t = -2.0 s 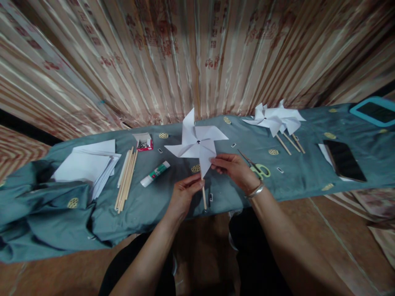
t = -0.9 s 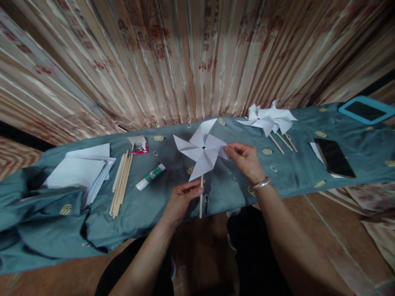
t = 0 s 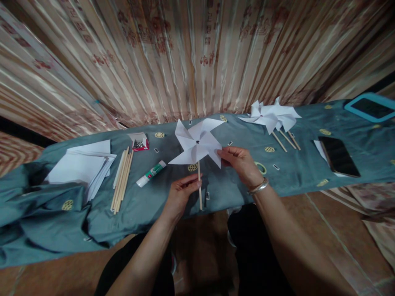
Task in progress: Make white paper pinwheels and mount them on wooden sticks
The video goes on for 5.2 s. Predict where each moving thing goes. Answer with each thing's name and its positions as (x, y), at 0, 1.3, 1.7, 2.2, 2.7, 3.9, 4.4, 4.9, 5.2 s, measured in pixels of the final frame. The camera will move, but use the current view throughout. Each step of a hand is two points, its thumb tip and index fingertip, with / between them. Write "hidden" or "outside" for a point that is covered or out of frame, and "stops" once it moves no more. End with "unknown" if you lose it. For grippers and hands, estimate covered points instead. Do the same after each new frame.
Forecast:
white paper pinwheel on a wooden stick: (197, 145) (196, 144) (198, 144) (207, 149) (205, 148) (200, 147) (199, 146) stops
right hand: (215, 152)/(219, 159) (202, 163)/(203, 168) (198, 169)/(202, 175) (233, 136)/(233, 138) (224, 143)/(225, 145) (216, 151)/(216, 153) (212, 153)/(212, 155) (205, 158)/(207, 162) (213, 156)/(210, 163)

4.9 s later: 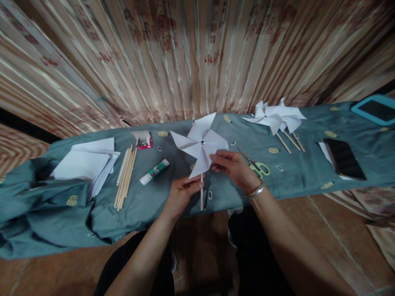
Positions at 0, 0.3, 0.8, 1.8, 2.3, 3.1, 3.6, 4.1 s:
white paper pinwheel on a wooden stick: (202, 145) (200, 144) (214, 150) (206, 146) (203, 145) (197, 143) (208, 148) (202, 146)
right hand: (209, 157)/(211, 161) (217, 156)/(213, 163) (233, 142)/(230, 142) (221, 149)/(221, 154) (216, 153)/(216, 156) (229, 147)/(228, 157) (228, 145)/(229, 146) (223, 149)/(225, 154)

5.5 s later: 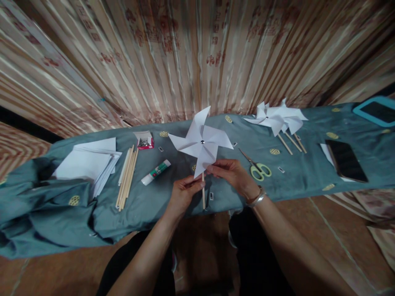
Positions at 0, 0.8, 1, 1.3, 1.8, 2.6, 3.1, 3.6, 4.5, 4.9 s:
white paper pinwheel on a wooden stick: (202, 144) (213, 124) (257, 109) (268, 113) (262, 118) (260, 120) stops
left hand: (208, 183)/(206, 174) (214, 169)/(208, 161) (211, 172)/(207, 165) (209, 175)/(205, 167) (206, 176)/(202, 167) (192, 184)/(192, 175) (128, 179)/(130, 173) unknown
right hand: (206, 169)/(206, 172) (223, 168)/(225, 173) (260, 154)/(260, 157) (277, 146)/(280, 148) (274, 145)/(278, 146) (203, 168)/(201, 168) (162, 184)/(158, 182) (88, 205)/(96, 212) (107, 161)/(116, 160) (110, 148)/(114, 152)

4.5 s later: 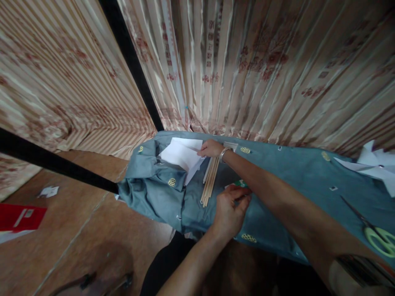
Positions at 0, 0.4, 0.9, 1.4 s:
square white paper sheet: (181, 155) (186, 152) (276, 168) (314, 215)
left hand: (248, 198)/(259, 195) (247, 196)/(255, 193) (263, 206)/(268, 204) (312, 251)/(310, 225)
right hand: (197, 155)/(201, 156) (207, 146)/(206, 149) (309, 181)/(300, 187) (366, 240)/(359, 251)

